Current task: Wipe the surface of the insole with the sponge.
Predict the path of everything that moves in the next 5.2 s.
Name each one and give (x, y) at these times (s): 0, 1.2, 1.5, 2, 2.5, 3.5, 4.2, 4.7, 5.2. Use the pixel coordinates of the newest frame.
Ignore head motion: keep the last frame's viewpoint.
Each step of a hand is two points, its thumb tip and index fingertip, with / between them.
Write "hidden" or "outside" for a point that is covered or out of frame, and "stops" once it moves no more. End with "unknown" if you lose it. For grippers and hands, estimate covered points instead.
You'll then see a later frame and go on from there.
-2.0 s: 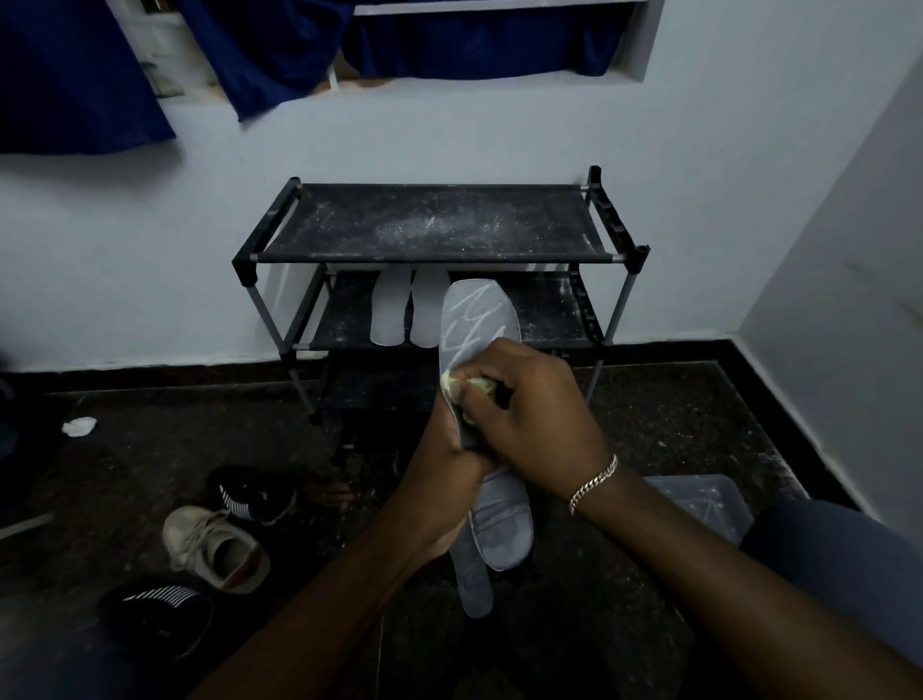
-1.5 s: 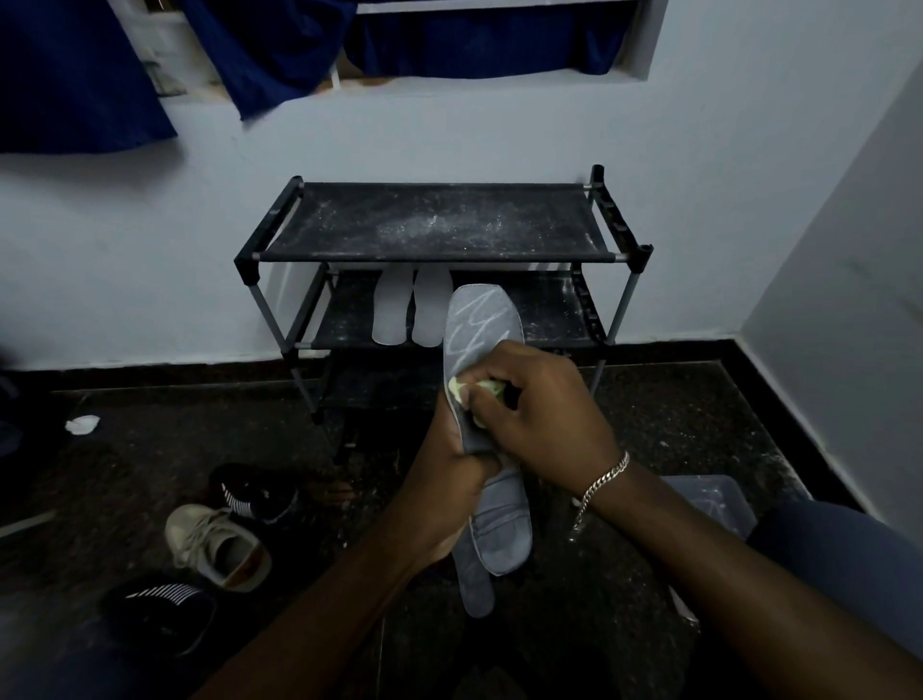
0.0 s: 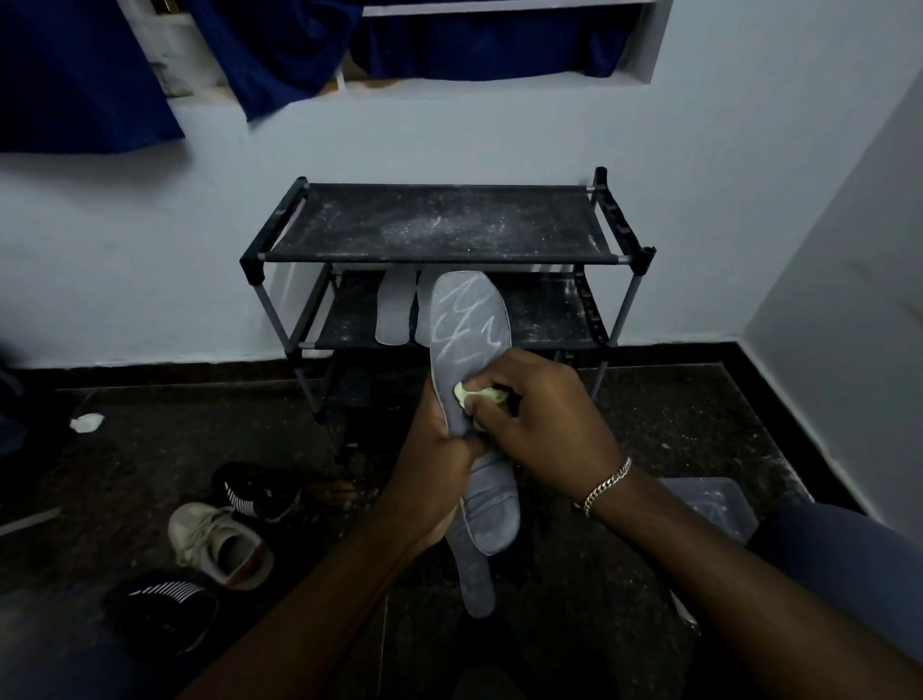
gray insole: (464, 419) (470, 430) (473, 431) (471, 431) (482, 428) (480, 427) (471, 424) (469, 426) (463, 426)
small yellow-green sponge: (476, 394) (469, 386) (476, 381) (475, 393) (497, 376) (498, 374) (494, 380) (483, 386) (476, 404)
left hand: (499, 387)/(487, 370) (490, 405)/(499, 390) (507, 412)/(504, 391) (498, 410)/(502, 382) (490, 429)/(483, 366) (485, 445)/(493, 380) (486, 440)/(490, 375) (489, 427)/(496, 374) (483, 432)/(487, 372)
right hand: (470, 400)/(467, 390) (464, 391)/(461, 393) (467, 381)/(462, 384) (474, 391)/(470, 393) (488, 372)/(486, 375) (493, 371)/(493, 372) (487, 379)/(487, 377) (474, 392)/(472, 385) (476, 407)/(470, 397)

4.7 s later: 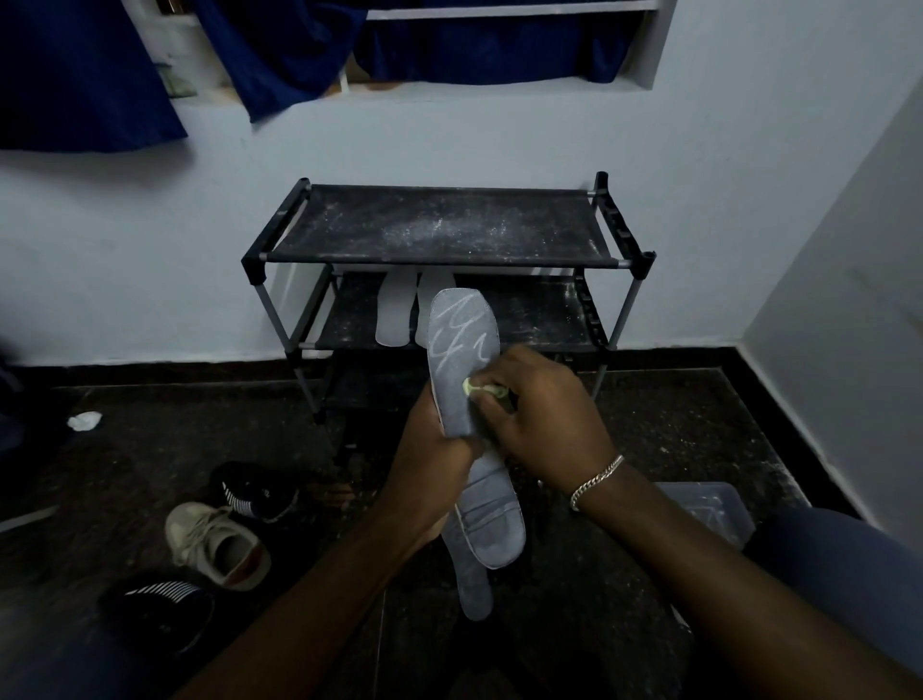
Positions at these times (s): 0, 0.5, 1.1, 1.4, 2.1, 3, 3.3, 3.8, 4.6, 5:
gray insole: (469, 427) (463, 427) (475, 423) (477, 435) (480, 437) (486, 448) (490, 450) (488, 453) (491, 458) (495, 463)
small yellow-green sponge: (483, 388) (476, 406) (498, 374) (501, 373) (500, 382) (484, 379) (498, 369) (482, 386) stops
left hand: (489, 429)/(497, 376) (483, 434)/(488, 374) (485, 426)/(482, 373) (480, 418)/(476, 375) (481, 425)/(481, 371) (489, 446)/(492, 375) (492, 448)/(494, 377) (490, 448)/(493, 376) (491, 447)/(489, 374) (486, 447)/(493, 387)
right hand: (475, 394)/(472, 387) (476, 409)/(470, 399) (492, 385)/(486, 374) (499, 375)/(495, 366) (496, 378)/(494, 372) (481, 382)/(477, 378) (490, 376)/(487, 370) (478, 391)/(475, 383) stops

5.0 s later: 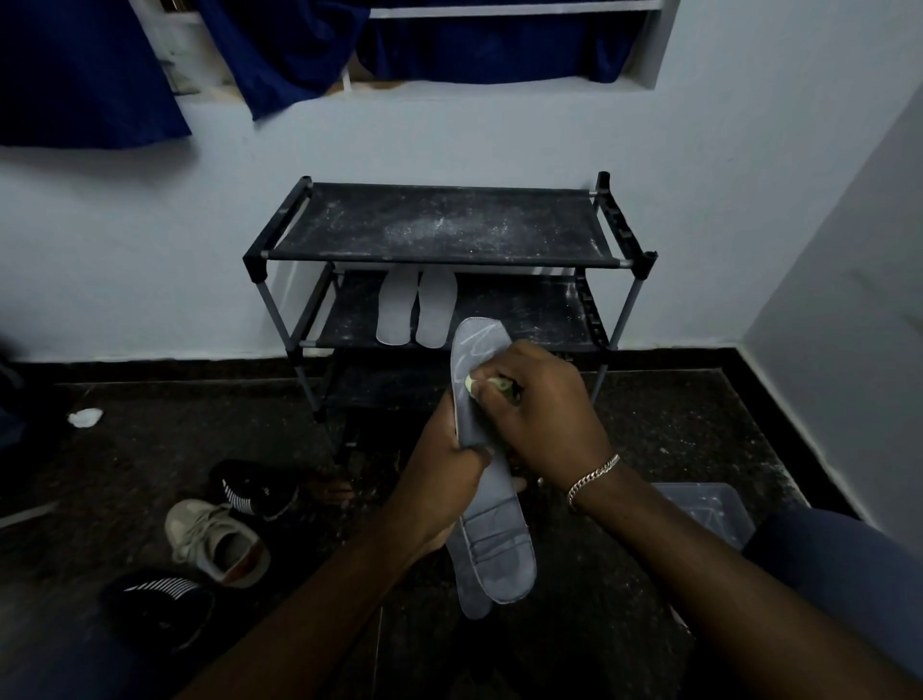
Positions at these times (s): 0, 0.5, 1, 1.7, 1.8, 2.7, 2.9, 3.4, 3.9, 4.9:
small yellow-green sponge: (485, 384) (478, 387) (471, 402) (475, 396) (475, 395) (491, 380) (477, 398) (492, 382) (477, 396) (506, 378)
left hand: (486, 445)/(493, 385) (486, 436)/(491, 386) (493, 433)/(502, 383) (488, 428)/(509, 400) (491, 431)/(510, 397) (491, 457)/(495, 383) (488, 445)/(505, 391) (506, 443)/(512, 387) (490, 448)/(493, 385) (497, 457)/(503, 383)
right hand: (481, 384)/(475, 382) (473, 392)/(466, 390) (468, 405)/(459, 404) (472, 401)/(460, 399) (473, 398)/(462, 396) (484, 386)/(477, 382) (478, 398)/(469, 396) (490, 383)/(483, 375) (479, 402)/(468, 395) (501, 380)/(496, 377)

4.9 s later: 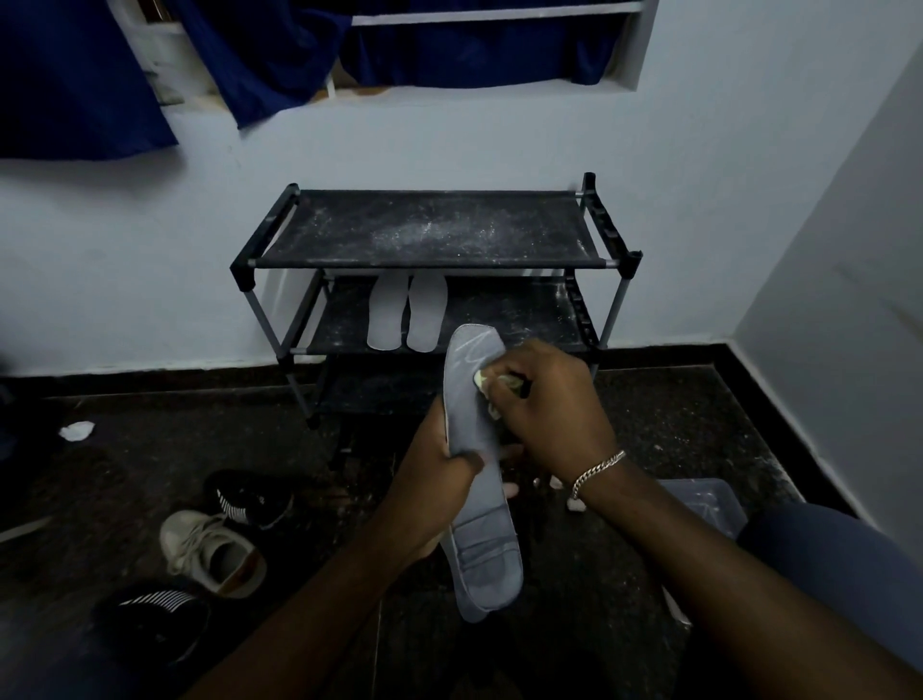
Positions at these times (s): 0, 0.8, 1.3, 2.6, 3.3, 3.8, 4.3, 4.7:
small yellow-green sponge: (493, 381) (484, 375) (471, 394) (496, 371) (503, 363) (489, 368) (478, 384) (479, 382)
left hand: (487, 460)/(490, 386) (478, 430)/(469, 372) (474, 426)/(468, 375) (478, 440)/(472, 370) (485, 441)/(478, 368) (477, 443)/(472, 371) stops
right hand: (488, 383)/(483, 380) (477, 382)/(474, 385) (464, 399)/(462, 402) (489, 372)/(491, 377) (502, 364)/(499, 355) (486, 375)/(481, 370) (479, 386)/(472, 384) (480, 380)/(476, 382)

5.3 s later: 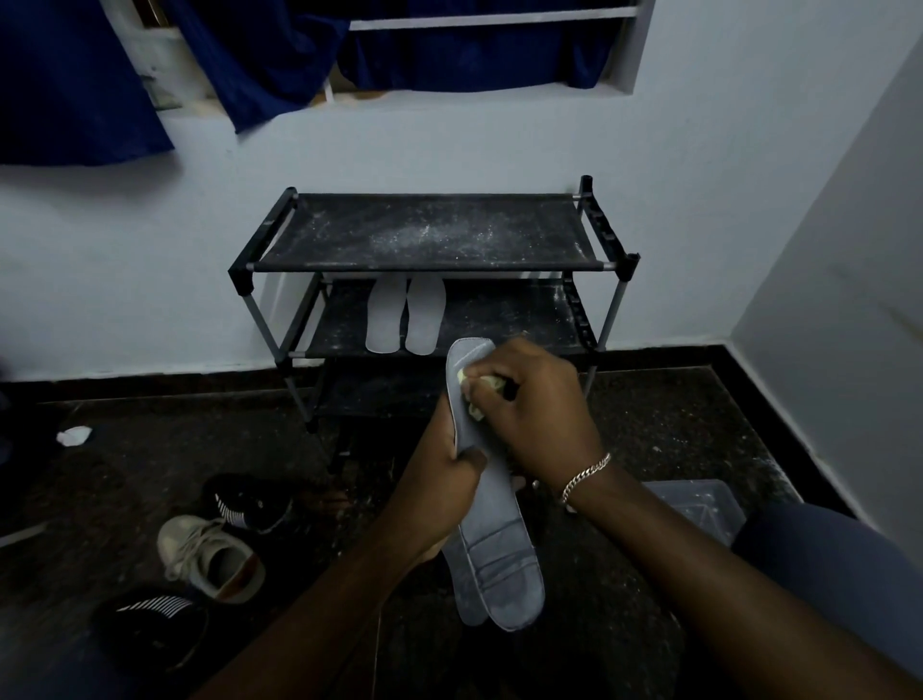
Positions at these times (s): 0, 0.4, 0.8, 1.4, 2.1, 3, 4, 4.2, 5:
gray insole: (493, 485) (494, 486) (490, 488) (495, 490) (493, 490) (495, 491) (487, 498) stops
small yellow-green sponge: (477, 382) (474, 388) (468, 394) (489, 368) (492, 369) (492, 371) (496, 366) (472, 388) (487, 375)
left hand: (481, 445)/(475, 376) (479, 450)/(476, 382) (479, 450)/(477, 377) (487, 457)/(471, 364) (486, 456)/(480, 375) (491, 460)/(483, 368) (479, 431)/(474, 367) (479, 425)/(471, 374) (473, 433)/(470, 374)
right hand: (480, 383)/(471, 378) (475, 389)/(464, 384) (469, 393)/(458, 386) (492, 364)/(484, 359) (490, 364)/(486, 364) (492, 368)/(491, 368) (496, 365)/(493, 358) (471, 387)/(468, 380) (486, 373)/(483, 368)

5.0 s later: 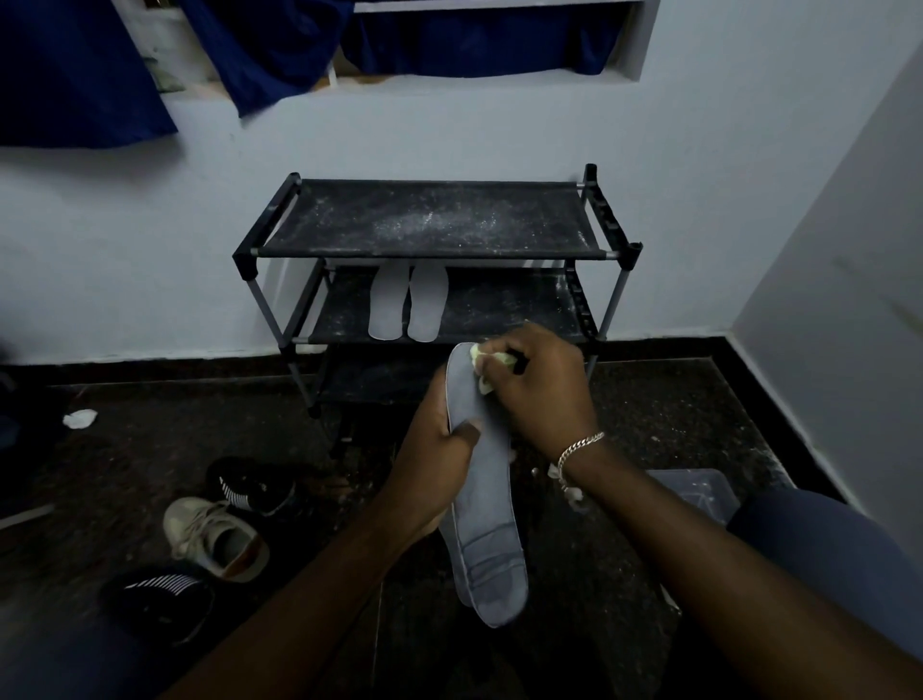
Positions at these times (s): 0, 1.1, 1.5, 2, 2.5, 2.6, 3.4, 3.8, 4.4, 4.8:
gray insole: (486, 485) (488, 483) (489, 481) (490, 487) (493, 493) (490, 494) (484, 484) (449, 455) (448, 423) (466, 384)
small yellow-green sponge: (489, 361) (488, 365) (479, 374) (492, 360) (491, 355) (466, 375) (503, 369) (499, 413) (480, 421) (491, 378)
left hand: (474, 418)/(472, 360) (473, 416)/(468, 355) (475, 416)/(470, 359) (478, 427)/(474, 364) (479, 430)/(474, 367) (476, 430)/(478, 370) (474, 424)/(464, 359) (442, 402)/(435, 365) (438, 399)/(441, 376) (448, 383)/(443, 370)
right hand: (488, 359)/(485, 354) (488, 365)/(487, 362) (486, 365)/(480, 358) (492, 354)/(485, 349) (483, 357)/(476, 351) (468, 369)/(461, 364) (499, 367)/(494, 367) (497, 401)/(490, 400) (477, 409)/(473, 409) (491, 374)/(489, 373)

